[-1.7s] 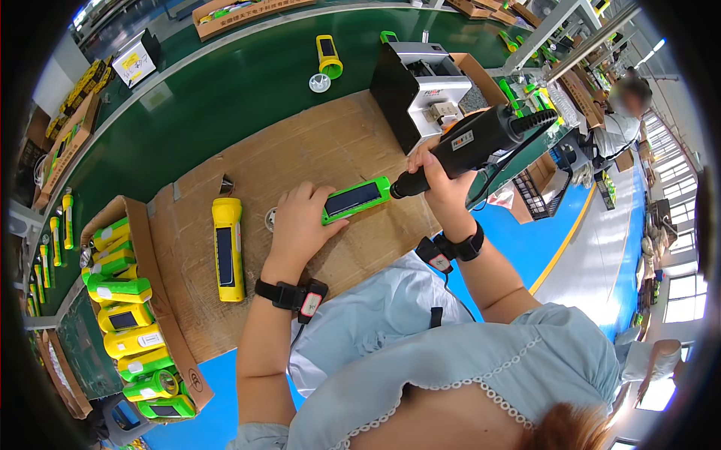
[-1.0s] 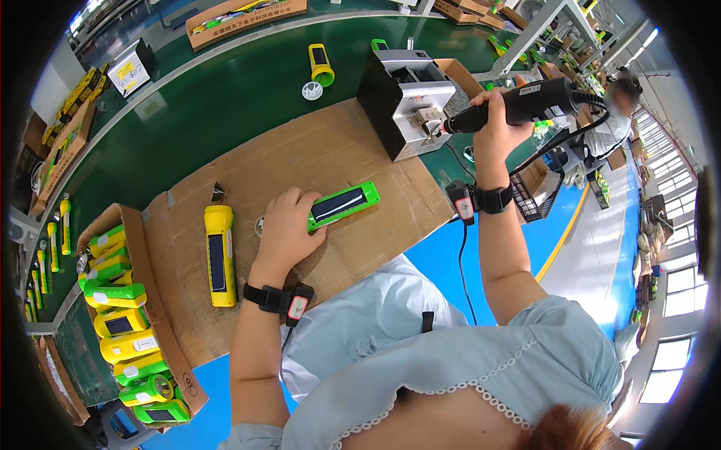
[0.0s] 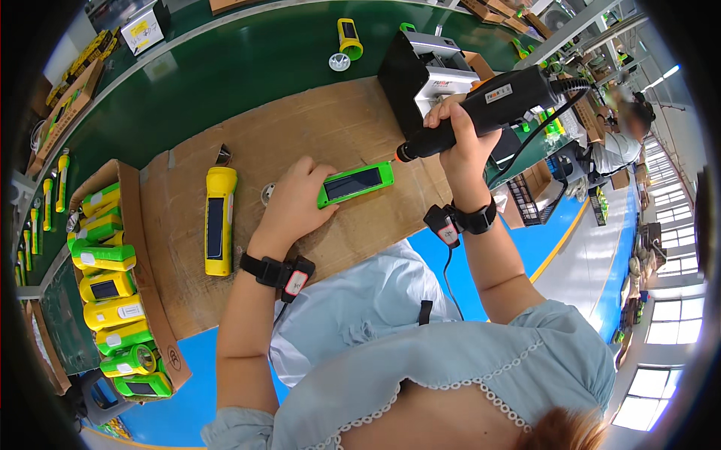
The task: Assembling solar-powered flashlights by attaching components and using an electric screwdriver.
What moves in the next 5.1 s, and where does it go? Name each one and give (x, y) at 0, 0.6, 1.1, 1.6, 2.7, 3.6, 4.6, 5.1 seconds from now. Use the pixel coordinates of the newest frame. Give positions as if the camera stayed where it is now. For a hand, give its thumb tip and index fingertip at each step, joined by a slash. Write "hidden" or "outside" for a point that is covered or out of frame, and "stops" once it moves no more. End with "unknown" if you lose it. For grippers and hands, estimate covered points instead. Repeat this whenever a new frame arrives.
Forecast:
black electric screwdriver: (484, 112) (437, 97) (453, 104) (528, 86) (435, 135) (392, 130) (515, 75) (424, 97)
green solar flashlight: (344, 188) (342, 189) (343, 188) (343, 183) (327, 187) (323, 187) (335, 186) (333, 185)
left hand: (335, 205)/(334, 176) (335, 205)/(332, 178) (334, 205)/(330, 175) (332, 201)/(328, 169) (337, 200)/(329, 166) (339, 198)/(328, 175) (320, 199)/(320, 172) (323, 200)/(316, 169)
right hand: (453, 105)/(453, 107) (407, 103)/(419, 83) (424, 107)/(439, 80) (510, 71)/(532, 65) (382, 138)/(386, 128) (337, 150)/(358, 108) (496, 63)/(512, 56) (385, 100)/(405, 64)

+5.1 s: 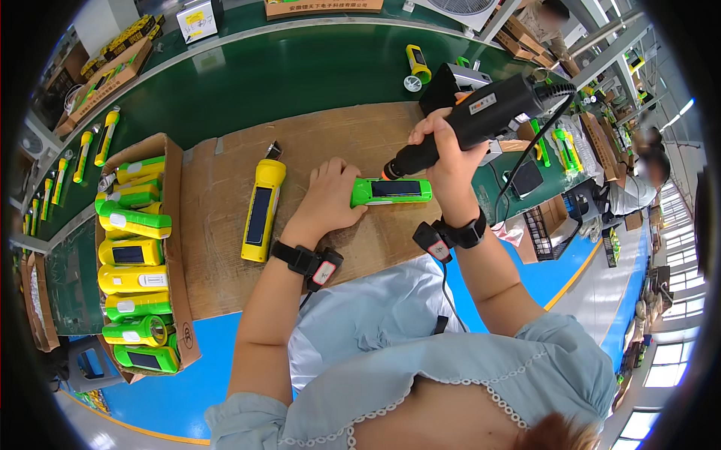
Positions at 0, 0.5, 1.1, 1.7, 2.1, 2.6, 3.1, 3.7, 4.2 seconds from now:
black electric screwdriver: (467, 124) (447, 112) (426, 112) (523, 164) (526, 249) (527, 221) (558, 140) (532, 112) (538, 115)
green solar flashlight: (379, 191) (372, 192) (372, 193) (389, 183) (398, 96) (426, 76) stops
yellow solar flashlight: (263, 210) (263, 210) (263, 210) (263, 210) (263, 210) (268, 199) (332, 250) (364, 240) (367, 235)
left hand: (361, 207)/(359, 178) (364, 207)/(357, 174) (359, 210)/(352, 178) (357, 206)/(341, 179) (384, 134)/(354, 121) (286, 218)/(266, 204) (360, 282)/(351, 247) (388, 244)/(377, 219) (374, 247)/(359, 225)
right hand: (436, 122)/(454, 94) (410, 118)/(427, 87) (387, 130)/(399, 103) (492, 161)/(509, 139) (502, 244)/(523, 226) (500, 225)/(520, 200) (537, 126)/(554, 129) (516, 102)/(530, 104) (522, 102)/(538, 102)

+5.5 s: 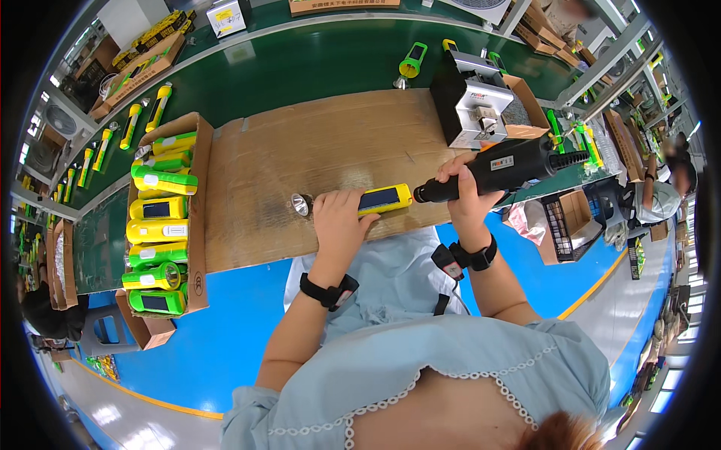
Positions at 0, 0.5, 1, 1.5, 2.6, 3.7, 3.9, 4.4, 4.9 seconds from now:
black electric screwdriver: (493, 170) (492, 168) (473, 160) (473, 154) (509, 132) (483, 138) (483, 142) (478, 140) (449, 137)
left hand: (374, 215)/(363, 192) (374, 213)/(361, 190) (375, 215)/(362, 193) (374, 216)/(363, 192) (407, 211)/(402, 189) (411, 218)/(405, 196) (412, 219)/(406, 198) (412, 214)/(406, 193) (411, 210)/(401, 187)
right hand: (458, 166)/(466, 156) (457, 164)/(462, 161) (435, 168)/(454, 142) (443, 159)/(461, 130) (488, 127)/(486, 124) (457, 148)/(458, 137) (455, 151)/(457, 134) (441, 151)/(451, 128) (413, 154)/(430, 124)

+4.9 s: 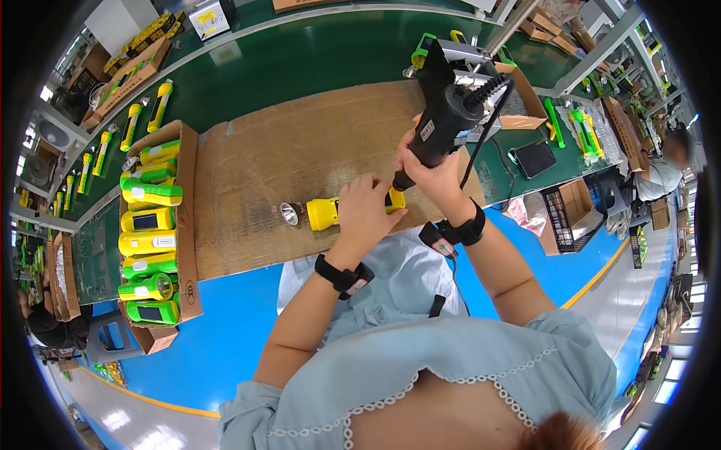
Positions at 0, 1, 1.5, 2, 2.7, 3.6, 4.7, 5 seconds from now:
black electric screwdriver: (437, 133) (509, 110) (445, 156) (414, 151) (543, 96) (449, 129) (391, 127) (387, 125)
yellow solar flashlight: (356, 207) (362, 207) (369, 204) (364, 204) (384, 200) hidden (372, 203) (372, 199)
left hand: (402, 209)/(390, 186) (354, 220)/(343, 195) (378, 213)/(366, 187) (376, 210)/(363, 189) (365, 219)/(359, 191) unknown
right hand: (398, 153)/(415, 120) (488, 102)/(495, 85) (402, 166)/(428, 127) (377, 172)/(392, 137) (520, 80)/(540, 82) (409, 141)/(427, 110) (353, 158)/(365, 121) (351, 154)/(364, 119)

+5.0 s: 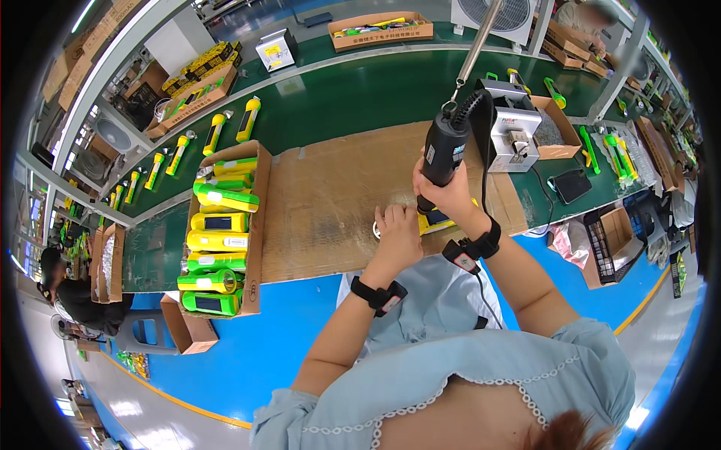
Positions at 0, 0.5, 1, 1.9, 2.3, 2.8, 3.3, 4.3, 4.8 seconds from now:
black electric screwdriver: (443, 155) (488, 133) (496, 148) (508, 156) (513, 159) (520, 163) (512, 154) (521, 160) (520, 162)
yellow solar flashlight: (429, 220) (410, 205) (393, 130) (401, 81) stops
left hand: (417, 240)/(413, 209) (409, 235)/(389, 217) (386, 164)/(368, 151) (446, 155)/(444, 154) (470, 173)/(470, 168) (470, 177)/(465, 174) (462, 177)/(460, 176) stops
right hand: (414, 179)/(425, 150) (461, 140)/(491, 116) (462, 159)/(477, 150) (470, 168)/(477, 157) (468, 157)/(467, 145) (470, 159)/(469, 161) (457, 156)/(460, 156) (471, 165)/(467, 165) (483, 162)/(479, 164)

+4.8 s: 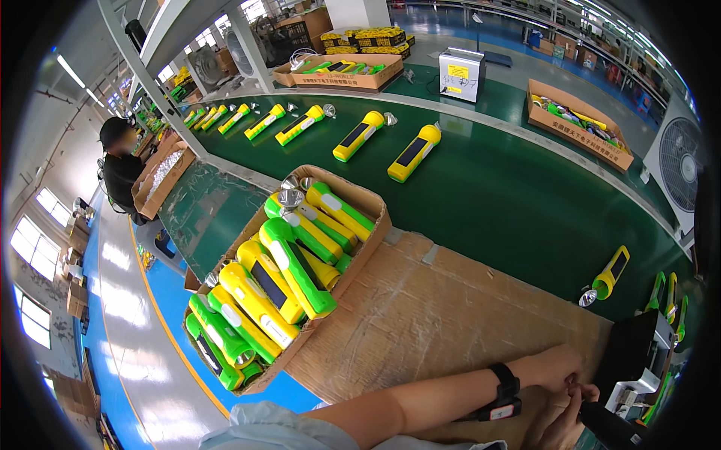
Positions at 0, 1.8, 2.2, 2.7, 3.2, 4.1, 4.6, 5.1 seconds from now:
black electric screwdriver: (611, 426) (614, 437) stops

